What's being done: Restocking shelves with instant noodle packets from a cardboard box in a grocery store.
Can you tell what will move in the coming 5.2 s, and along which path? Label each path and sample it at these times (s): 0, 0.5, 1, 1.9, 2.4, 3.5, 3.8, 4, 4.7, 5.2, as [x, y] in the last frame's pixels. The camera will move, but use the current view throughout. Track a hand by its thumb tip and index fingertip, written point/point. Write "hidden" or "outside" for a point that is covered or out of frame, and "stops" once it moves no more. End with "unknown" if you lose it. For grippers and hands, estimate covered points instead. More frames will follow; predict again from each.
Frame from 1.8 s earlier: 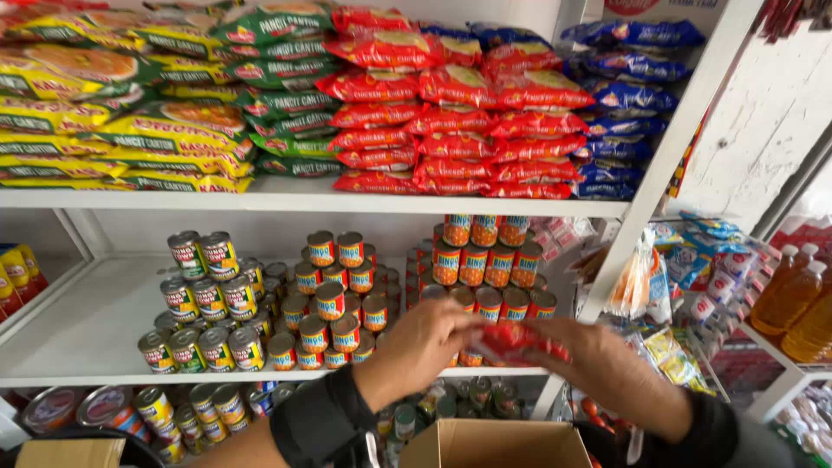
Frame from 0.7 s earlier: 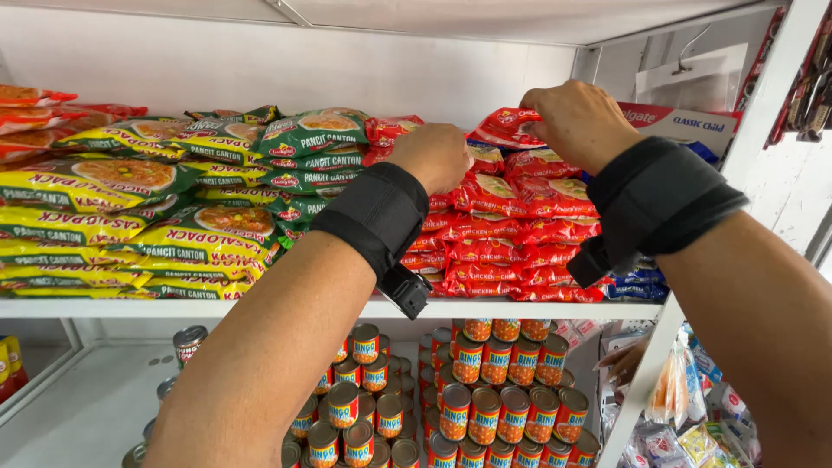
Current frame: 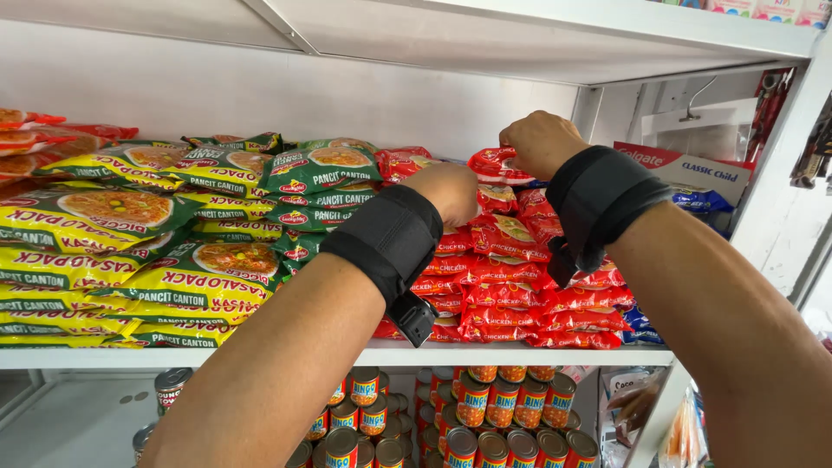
red instant noodle packet: [503, 165] [500, 174] [497, 175] [482, 179] [486, 181] hidden hidden hidden hidden hidden
left hand: [463, 207]/[453, 205] [458, 215]/[453, 211] [453, 223]/[459, 217] [454, 221]/[460, 218] [456, 214]/[456, 211] outside outside outside outside outside
right hand: [513, 166]/[507, 147] [509, 172]/[505, 157] [507, 171]/[506, 161] [520, 185]/[494, 176] [531, 184]/[509, 171] outside outside outside outside outside

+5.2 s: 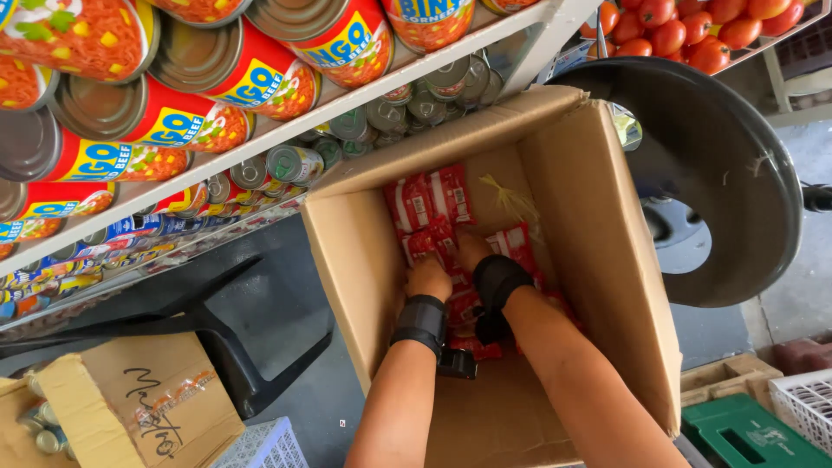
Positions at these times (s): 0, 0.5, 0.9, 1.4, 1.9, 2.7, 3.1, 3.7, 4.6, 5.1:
red instant noodle packet: [442, 244] [448, 238] [466, 235] [475, 314] [474, 360] [477, 402] [469, 438] [441, 389] [420, 409] [445, 449]
left hand: [436, 272]/[432, 259] [441, 270]/[436, 258] [444, 225]/[440, 227] [451, 317]/[446, 269] [387, 331]/[397, 303] [377, 376]/[382, 359] [358, 414]/[366, 392] [349, 404]/[367, 382] [316, 461]/[326, 394] [328, 456]/[369, 396]
right hand: [448, 247]/[452, 238] [456, 245]/[462, 227] [489, 261]/[488, 235] [552, 303]/[559, 260] [561, 349]/[550, 336] [589, 391]/[586, 388] [584, 402]/[582, 387] [582, 400]/[547, 370] [541, 373]/[533, 363] [575, 414]/[557, 392]

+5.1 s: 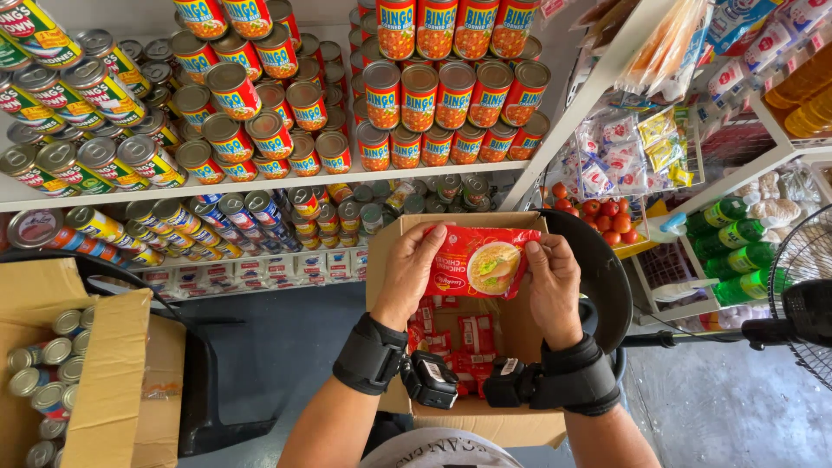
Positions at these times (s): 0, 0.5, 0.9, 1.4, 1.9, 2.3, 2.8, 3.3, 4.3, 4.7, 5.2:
red instant noodle packet: [478, 261] [467, 244] [463, 230] [460, 222] [488, 115] outside hidden outside outside outside outside
left hand: [441, 231]/[454, 229] [445, 240]/[448, 227] [440, 235]/[395, 186] [433, 208]/[444, 192] [459, 89]/[474, 64] outside outside outside outside outside outside
right hand: [533, 244]/[527, 243] [516, 245]/[511, 233] [524, 235]/[536, 200] [511, 260]/[481, 221] [531, 190]/[515, 115] unknown

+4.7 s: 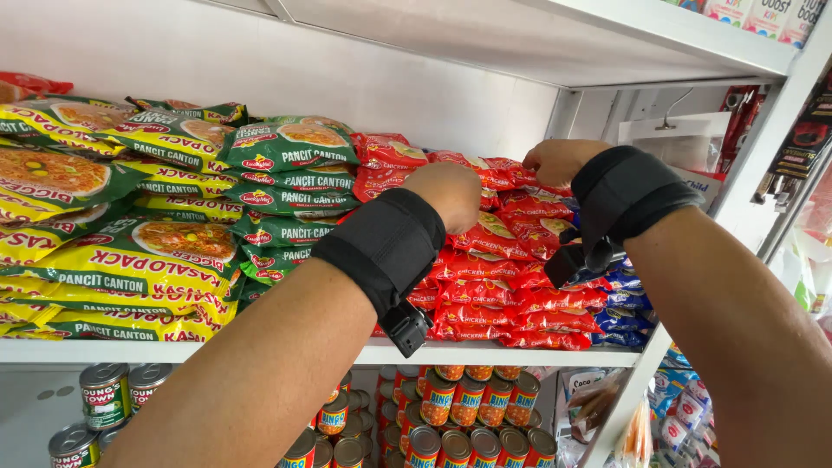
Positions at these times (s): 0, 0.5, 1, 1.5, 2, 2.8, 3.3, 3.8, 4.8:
left hand: [453, 215]/[455, 211] [453, 204]/[453, 202] [510, 204]/[494, 196] outside outside outside outside outside outside
right hand: [544, 176]/[526, 169] [558, 182]/[539, 160] [591, 230]/[568, 203] outside/[614, 444] outside outside outside outside outside

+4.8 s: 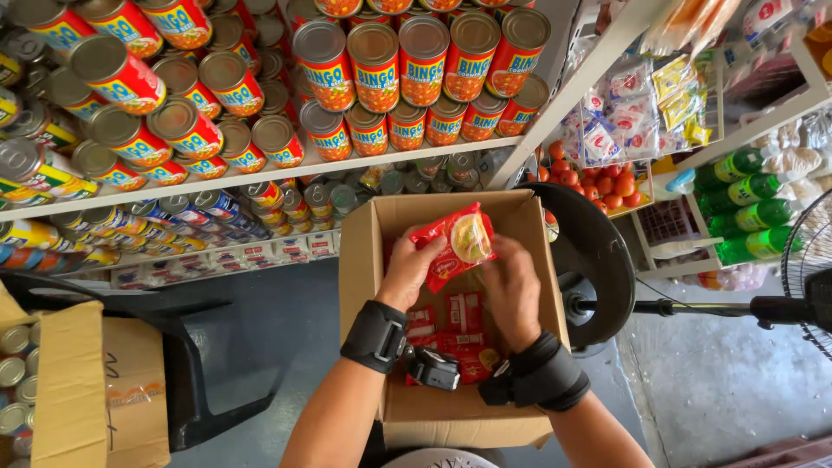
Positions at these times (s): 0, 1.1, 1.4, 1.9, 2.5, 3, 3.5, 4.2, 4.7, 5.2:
red instant noodle packet: [451, 244] [475, 266] [473, 268] [483, 272] [479, 256] [481, 239] [451, 251] [408, 109] hidden hidden
left hand: [442, 236]/[441, 226] [421, 226]/[420, 231] [421, 221]/[418, 221] [440, 252]/[453, 235] [444, 254]/[446, 225] [427, 251]/[430, 234] [428, 242]/[375, 173] [372, 38]/outside unknown
right hand: [477, 271]/[484, 257] [530, 241]/[526, 239] [529, 246]/[531, 239] [544, 240]/[539, 236] [514, 258]/[501, 241] [520, 249]/[510, 232] [508, 253]/[547, 196] [517, 189]/[505, 67] unknown

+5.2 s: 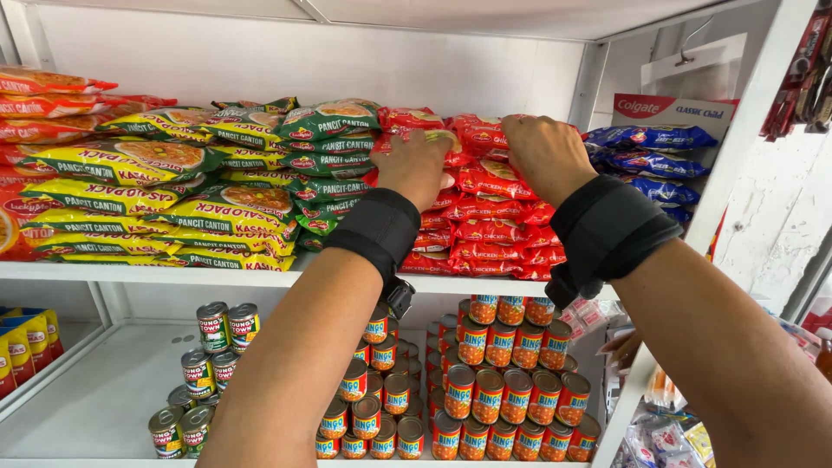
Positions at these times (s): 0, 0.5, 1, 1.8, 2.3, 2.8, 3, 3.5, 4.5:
red instant noodle packet: [484, 134] [480, 148] [488, 146] [508, 156] [518, 156] hidden hidden hidden hidden
left hand: [448, 180]/[446, 145] [444, 181]/[444, 146] [447, 178]/[452, 145] [465, 193]/[459, 145] [551, 296]/[560, 270] [569, 462]/[572, 430] outside outside outside
right hand: [515, 146]/[518, 139] [510, 168]/[509, 147] [513, 170]/[507, 145] [546, 178]/[533, 139] [598, 283]/[585, 241] [596, 459]/[580, 426] outside outside outside

